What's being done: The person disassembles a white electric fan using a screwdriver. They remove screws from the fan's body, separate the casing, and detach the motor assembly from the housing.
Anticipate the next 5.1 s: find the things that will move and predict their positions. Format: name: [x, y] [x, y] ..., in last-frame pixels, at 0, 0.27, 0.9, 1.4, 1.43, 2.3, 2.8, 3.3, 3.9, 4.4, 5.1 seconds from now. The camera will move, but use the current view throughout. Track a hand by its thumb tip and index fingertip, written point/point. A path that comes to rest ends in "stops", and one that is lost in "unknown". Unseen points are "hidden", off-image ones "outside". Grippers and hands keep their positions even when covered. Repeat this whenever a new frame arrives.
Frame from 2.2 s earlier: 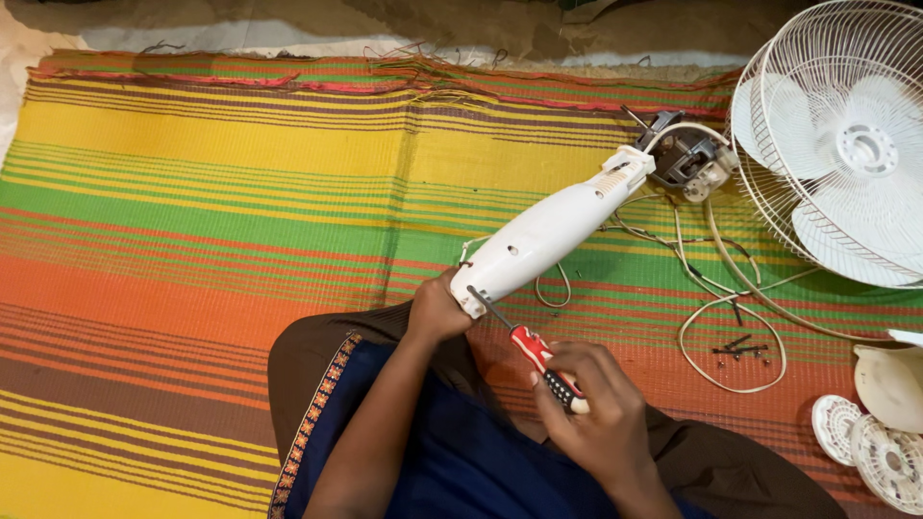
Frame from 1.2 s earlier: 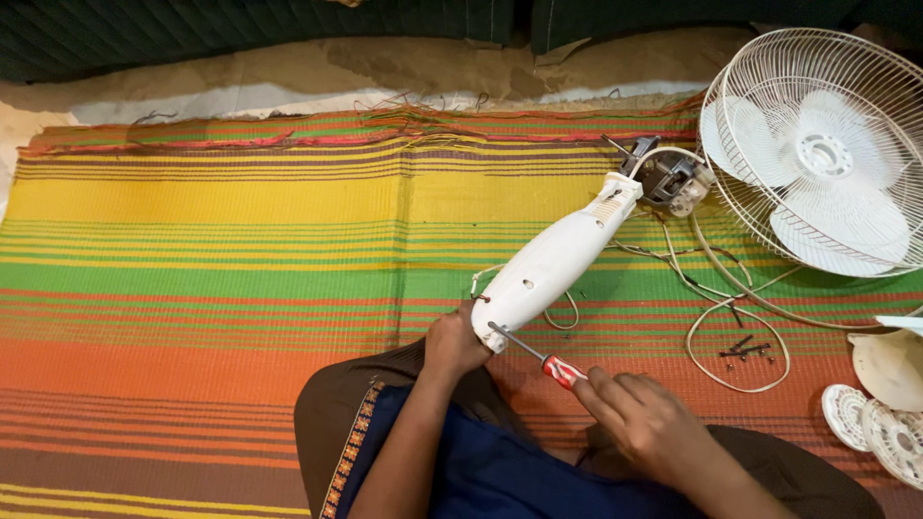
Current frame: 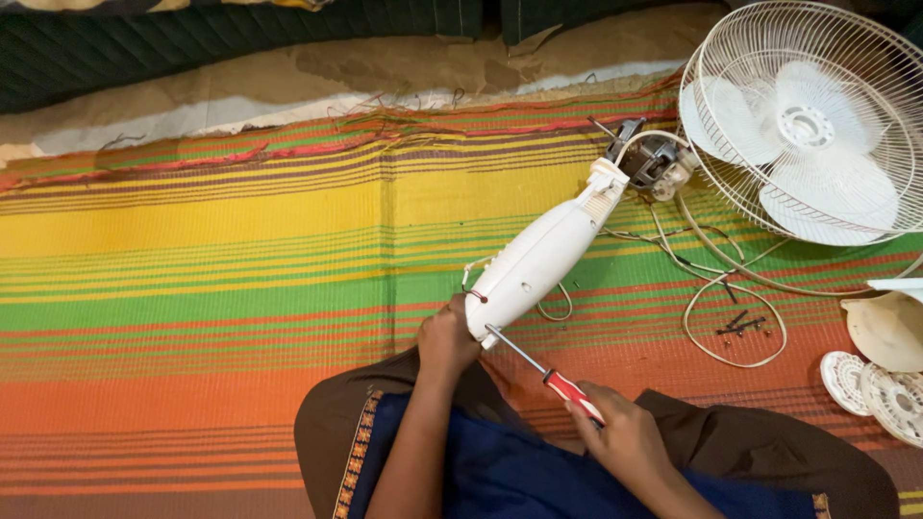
red and white flag-pattern screwdriver: [562, 386] [568, 386] [561, 394] [564, 394] [564, 394] [557, 394] [548, 385] [544, 392] [552, 383] [542, 386] [539, 402]
left hand: [493, 328]/[468, 302] [490, 334]/[471, 303] [485, 334]/[467, 307] [496, 331]/[468, 301] [495, 330]/[469, 298] [478, 322]/[462, 281] [474, 302]/[463, 286] [473, 302]/[461, 286] [474, 299]/[462, 283] [471, 300]/[459, 286] [456, 288]/[452, 285]
right hand: [572, 406]/[579, 387] [579, 410]/[589, 385] [573, 406]/[562, 401] [566, 419]/[568, 399] [568, 411]/[564, 400] [583, 398]/[553, 417] [555, 409]/[565, 383] [575, 392]/[547, 415] [557, 412]/[572, 387] [556, 401]/[541, 391] [552, 443]/[546, 410]

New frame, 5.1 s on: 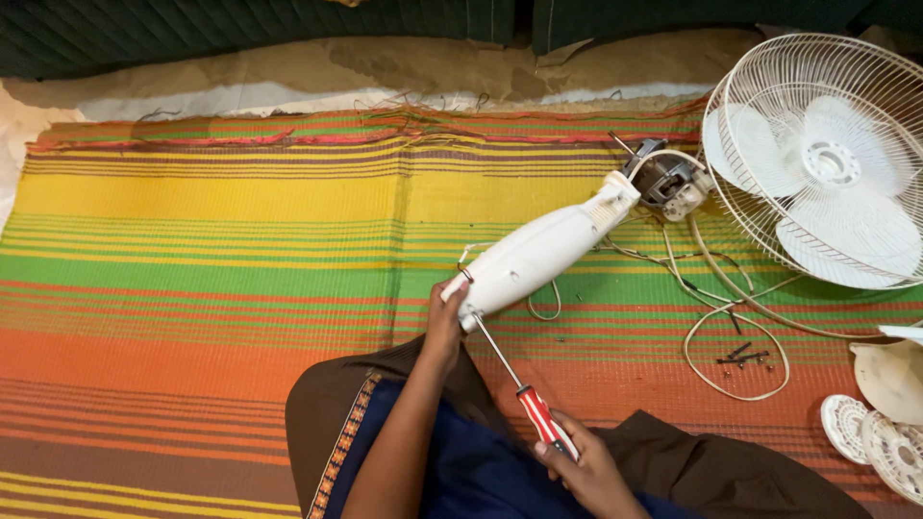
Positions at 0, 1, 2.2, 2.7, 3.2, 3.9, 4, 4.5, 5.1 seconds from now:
red and white flag-pattern screwdriver: [532, 405] [522, 367] [490, 336] [491, 340] [506, 361] [510, 379] [510, 379] [516, 382] [517, 362]
right hand: [539, 447]/[539, 415] [530, 404]/[543, 368] [485, 361]/[499, 336] [490, 363]/[500, 337] [529, 418]/[511, 379] [534, 396]/[517, 400] [529, 401]/[514, 395] [522, 407]/[523, 390] [533, 409]/[550, 373]

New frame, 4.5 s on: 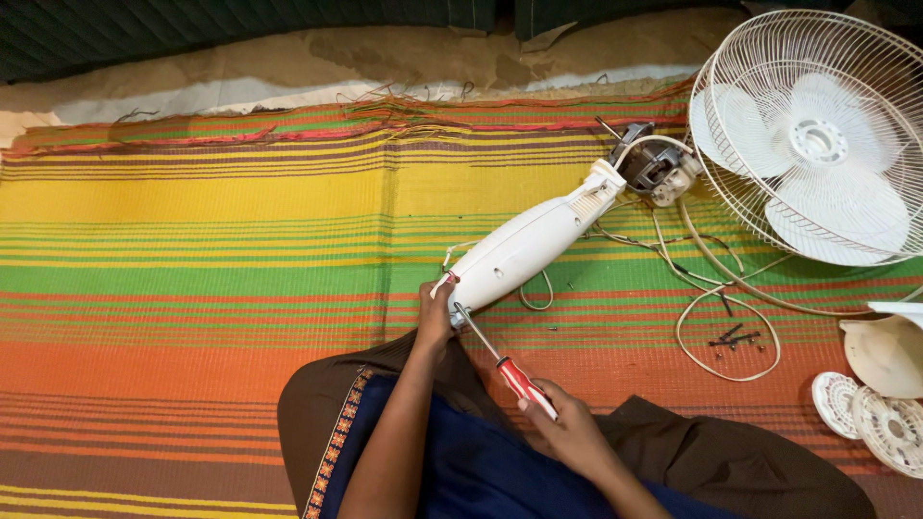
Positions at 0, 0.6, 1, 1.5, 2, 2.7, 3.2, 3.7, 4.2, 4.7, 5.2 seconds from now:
red and white flag-pattern screwdriver: [513, 376] [513, 359] [501, 348] [485, 338] [492, 342] [493, 348] [490, 347] [496, 352] [501, 366] [503, 371] [505, 352]
right hand: [520, 401]/[520, 384] [531, 405]/[546, 369] [515, 390]/[532, 355] [495, 379]/[501, 344] [512, 387]/[503, 371] [501, 390]/[503, 379] [501, 396]/[499, 387] [517, 386]/[521, 345] [523, 384]/[507, 363] [506, 399]/[511, 360] [524, 391]/[508, 355]

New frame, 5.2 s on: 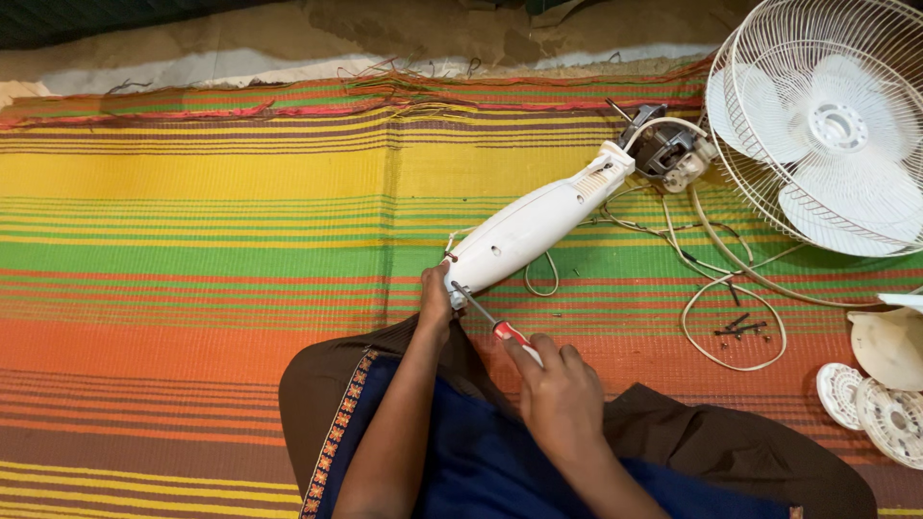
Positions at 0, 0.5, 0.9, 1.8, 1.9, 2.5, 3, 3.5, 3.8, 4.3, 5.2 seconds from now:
right hand: [526, 373]/[510, 337] [511, 380]/[519, 350] [500, 385]/[507, 357] [508, 391]/[499, 369] [510, 393]/[499, 377] [523, 369]/[543, 335] [524, 385]/[519, 359] [522, 377]/[537, 337] [524, 379]/[531, 352] [538, 391]/[520, 370] [526, 402]/[530, 367]

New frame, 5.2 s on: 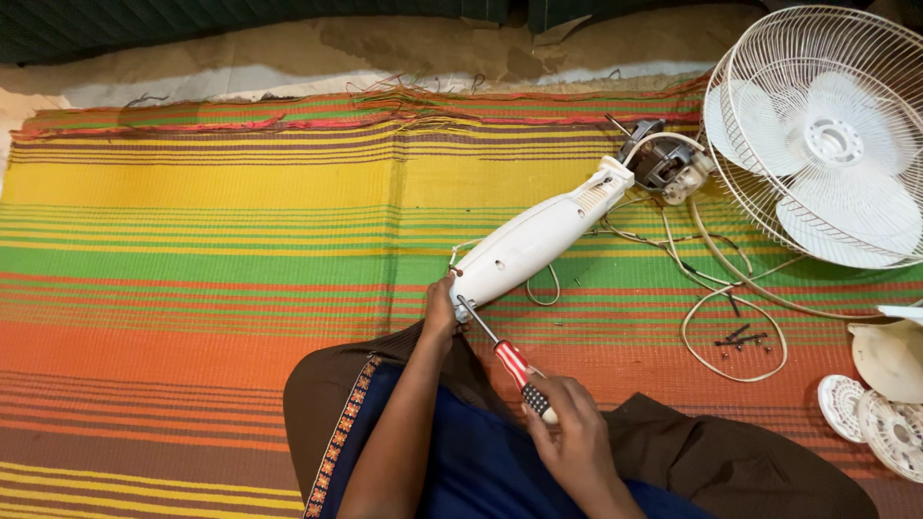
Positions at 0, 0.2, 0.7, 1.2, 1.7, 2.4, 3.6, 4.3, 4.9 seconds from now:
red and white flag-pattern screwdriver: [511, 358] [512, 359] [512, 359] [515, 361] [513, 362] [517, 363] [499, 338] [499, 343] [503, 355]
right hand: [528, 409]/[532, 373] [540, 415]/[519, 392] [552, 388]/[533, 378] [544, 415]/[526, 383] [535, 395]/[537, 369] [529, 413]/[537, 386] [500, 374]/[516, 346] [522, 397]/[507, 367] [523, 409]/[512, 385]

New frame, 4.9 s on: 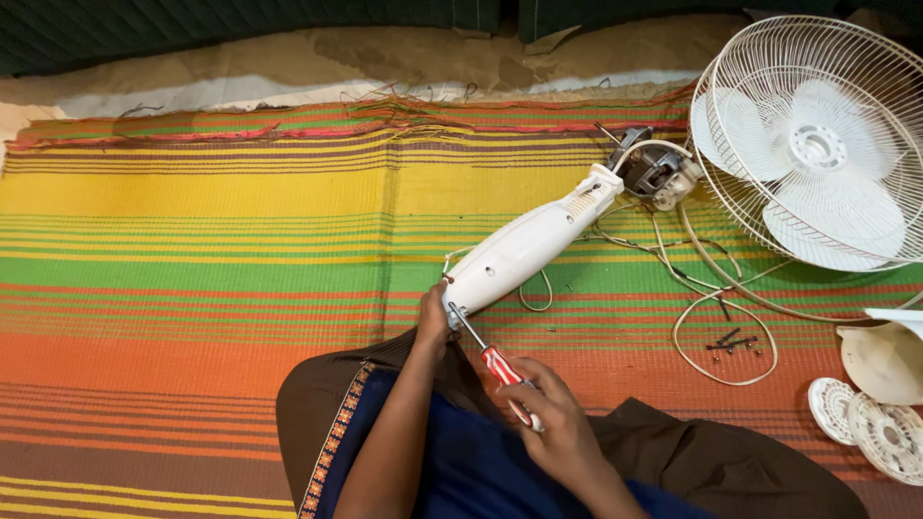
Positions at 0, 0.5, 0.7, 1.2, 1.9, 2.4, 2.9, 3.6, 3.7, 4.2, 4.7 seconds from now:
red and white flag-pattern screwdriver: [498, 363] [504, 374] [504, 374] [507, 369] [507, 376] [510, 372] [510, 380] [515, 378] [513, 379] [529, 376] [597, 369]
right hand: [518, 417]/[506, 394] [517, 402]/[513, 376] [515, 407]/[517, 375] [523, 416]/[514, 375] [525, 393]/[511, 392] [514, 404]/[527, 366] [530, 389]/[511, 390] [514, 410]/[524, 372] [512, 408]/[522, 374] [534, 401]/[541, 373] [613, 382]/[613, 361]

